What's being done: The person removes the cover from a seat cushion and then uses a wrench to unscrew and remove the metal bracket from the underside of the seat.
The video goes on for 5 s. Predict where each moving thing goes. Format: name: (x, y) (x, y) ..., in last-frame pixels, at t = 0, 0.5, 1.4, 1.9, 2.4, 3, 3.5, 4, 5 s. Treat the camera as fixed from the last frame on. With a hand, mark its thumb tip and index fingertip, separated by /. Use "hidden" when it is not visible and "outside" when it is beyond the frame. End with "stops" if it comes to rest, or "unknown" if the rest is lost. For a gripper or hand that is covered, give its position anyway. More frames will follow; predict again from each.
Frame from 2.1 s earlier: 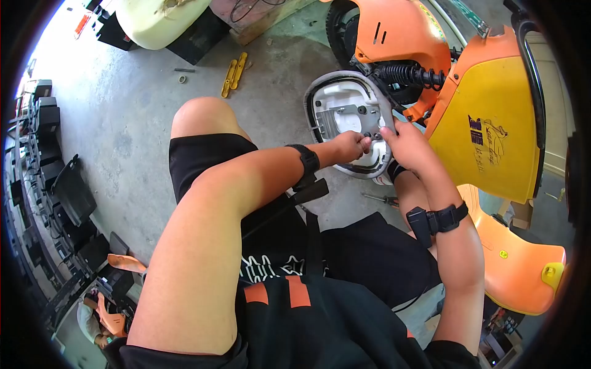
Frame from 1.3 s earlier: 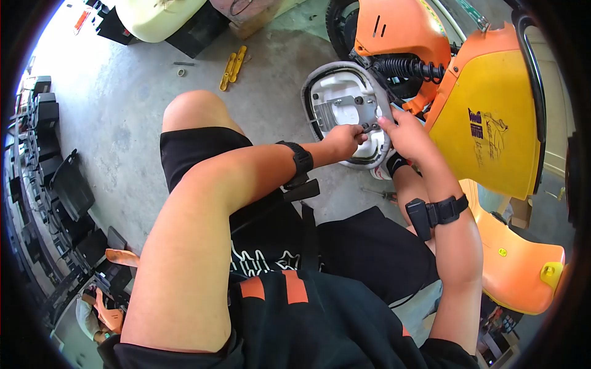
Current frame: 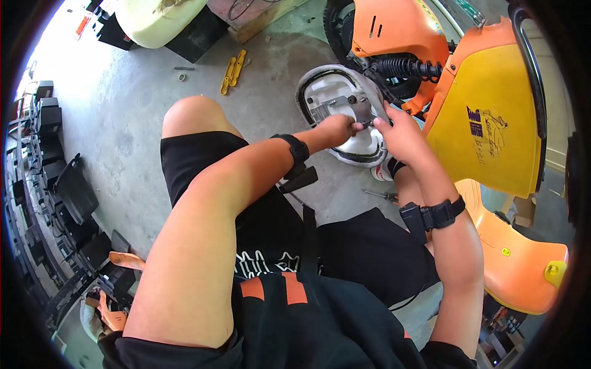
gray-brown seat cushion with white base: (344, 111) (352, 110) (322, 115) (294, 127) (287, 122) (286, 127) (316, 117) (329, 113) (341, 99)
small dark wrench: (359, 125) (362, 141) hidden hidden hidden hidden hidden hidden hidden
left hand: (364, 128)/(351, 134) (371, 129)/(365, 153) (321, 133)/(328, 142) (272, 137)/(284, 141) (272, 145)/(282, 151) (265, 152)/(277, 160) (317, 137)/(325, 143) (345, 125)/(349, 132) (353, 138)/(354, 138)
right hand: (377, 120)/(384, 104) (382, 112)/(389, 122) (376, 183)/(373, 177) (364, 189)/(363, 192) (317, 244)/(325, 248) (313, 248)/(317, 249) (335, 188)/(340, 198) (390, 186)/(386, 178) (358, 91)/(361, 89)

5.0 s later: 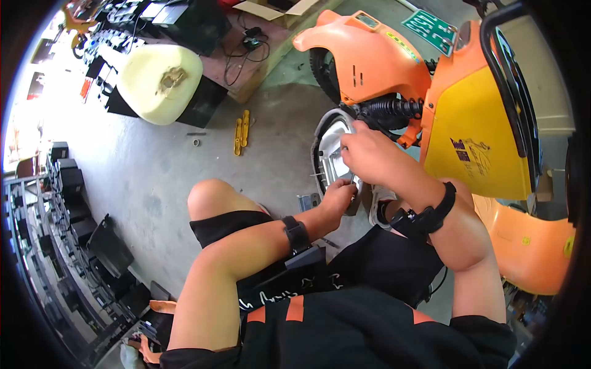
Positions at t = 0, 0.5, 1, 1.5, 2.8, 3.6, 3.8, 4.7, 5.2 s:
gray-brown seat cushion with white base: (337, 159) (331, 159) (335, 168) (337, 178) (342, 171) (333, 165) (330, 159) (328, 164) (345, 151)
left hand: (354, 187)/(356, 185) (347, 183)/(350, 180) (353, 193)/(352, 192) (359, 202)/(358, 198) (338, 165)/(339, 174) (357, 173)/(361, 181) (354, 170)/(354, 176) (348, 171)/(350, 185) (369, 181)/(364, 181)
right hand: (348, 155)/(351, 149) (343, 162)/(348, 159) (352, 169)/(358, 163) (363, 174)/(371, 174) (337, 132)/(347, 138) (352, 161)/(359, 132) (350, 163)/(360, 136) (349, 166)/(365, 163) (372, 175)/(385, 150)

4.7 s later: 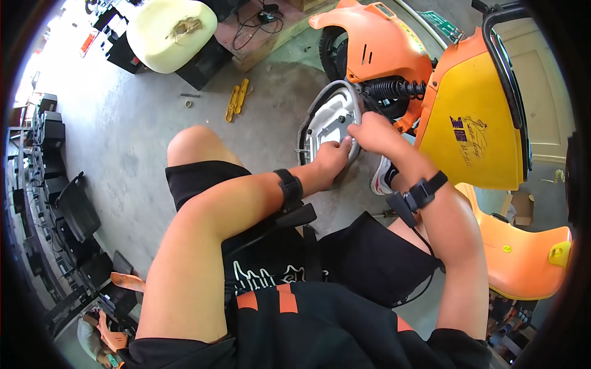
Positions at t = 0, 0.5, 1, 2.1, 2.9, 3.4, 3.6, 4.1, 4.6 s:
gray-brown seat cushion with white base: (330, 127) (348, 119) (346, 118) (352, 125) (344, 122) (346, 123) (347, 123) (350, 125) (352, 124)
left hand: (348, 138)/(347, 155) (365, 155)/(359, 157) (360, 146)/(357, 141) (357, 137)/(360, 134) (368, 139)/(367, 152) (366, 145)/(361, 156) (367, 145)/(361, 161) (362, 157)/(352, 163) (371, 155)/(358, 170)
right hand: (352, 130)/(367, 132) (372, 145)/(386, 124) (373, 138)/(384, 118) (381, 142)/(387, 128) (377, 139)/(380, 117) (376, 141)/(381, 126) (377, 140)/(382, 126) (378, 141)/(383, 138) (379, 143)/(387, 139)

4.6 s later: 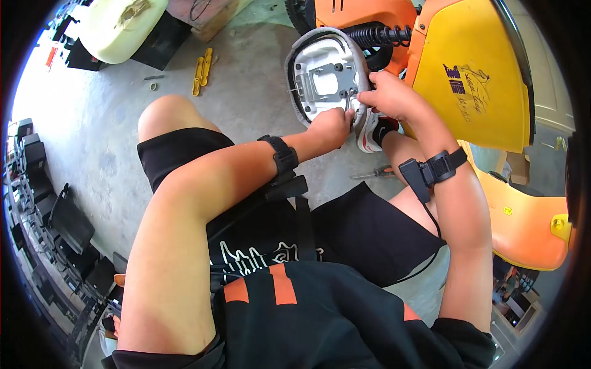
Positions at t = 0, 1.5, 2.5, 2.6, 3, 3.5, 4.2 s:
gray-brown seat cushion with white base: (327, 78) (326, 81) (322, 81) (318, 82) (312, 84) stops
small dark wrench: (347, 106) (342, 124) (344, 94) (341, 92) (338, 84) (335, 87) (331, 92)
left hand: (352, 112)/(339, 129) (347, 97)/(341, 112) (343, 99)/(337, 98) (335, 106)/(334, 102) (323, 96)/(327, 91) (318, 90)/(322, 85) (333, 93)/(327, 102)
right hand: (361, 97)/(369, 93) (356, 92)/(367, 94) (361, 97)/(363, 85) (362, 97)/(363, 76) (361, 96)/(351, 66) (359, 96)/(348, 63) (357, 99)/(351, 72)

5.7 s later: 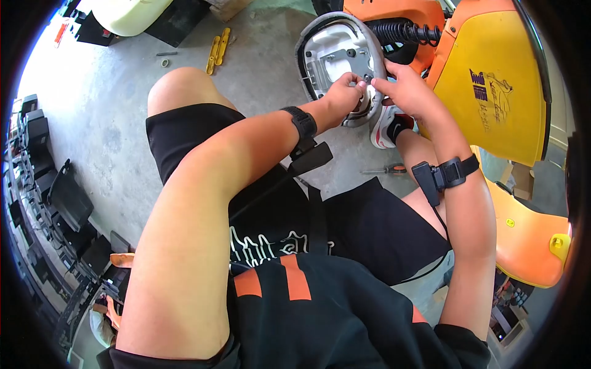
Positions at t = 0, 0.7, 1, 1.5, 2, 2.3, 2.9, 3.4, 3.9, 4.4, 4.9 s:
gray-brown seat cushion with white base: (340, 67) (334, 66) (328, 70) (327, 71) (330, 70) (329, 67) (337, 64) (339, 65) (329, 65) (326, 64) (334, 65)
small dark wrench: (356, 85) (365, 78) (361, 77) (356, 74) (350, 72) (349, 72) (349, 100) (354, 83) (349, 85) (347, 82) (361, 78)
left hand: (366, 83)/(365, 87) (356, 89)/(357, 85) (347, 78)/(348, 79) (342, 78)/(341, 78) (350, 76)/(341, 72) (353, 75)/(343, 74) (361, 81)/(360, 97) (356, 81)/(348, 93) (355, 85)/(356, 85) (349, 84)/(350, 83) (354, 82)/(353, 79)
right hand: (373, 83)/(377, 68) (377, 84)/(378, 59) (374, 85)/(372, 55) (374, 86)/(369, 53) (379, 84)/(373, 54) (376, 83)/(374, 54) (371, 80)/(377, 62) (367, 82)/(377, 72) (364, 80)/(373, 57) (362, 77)/(370, 54) (375, 81)/(380, 61)

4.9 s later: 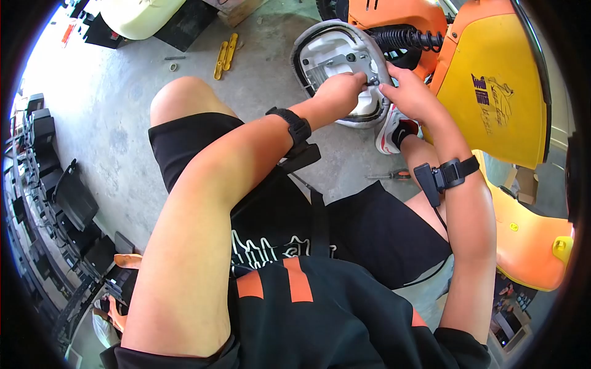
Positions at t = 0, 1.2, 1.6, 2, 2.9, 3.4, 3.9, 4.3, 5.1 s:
gray-brown seat cushion with white base: (341, 71) (337, 72) (339, 70) (347, 67) (319, 60) (296, 48) (317, 48) (349, 80) (355, 86)
small dark wrench: (367, 84) (347, 77) (356, 101) (356, 109) (343, 77) (344, 79) (346, 81) (347, 83) (361, 74)
left hand: (360, 88)/(359, 85) (352, 84)/(350, 86) (361, 87)/(365, 94) (365, 88)/(366, 98) (349, 74)/(342, 78) (339, 80)/(339, 80) (311, 68)/(310, 70) (332, 85)/(334, 84) (348, 79)/(353, 78)
right hand: (380, 87)/(385, 67) (378, 83)/(376, 55) (376, 82)/(379, 57) (374, 78)/(382, 70) (357, 65)/(357, 46) (346, 36)/(324, 21) (349, 53)/(328, 32) (380, 75)/(358, 55) (382, 76)/(372, 53)

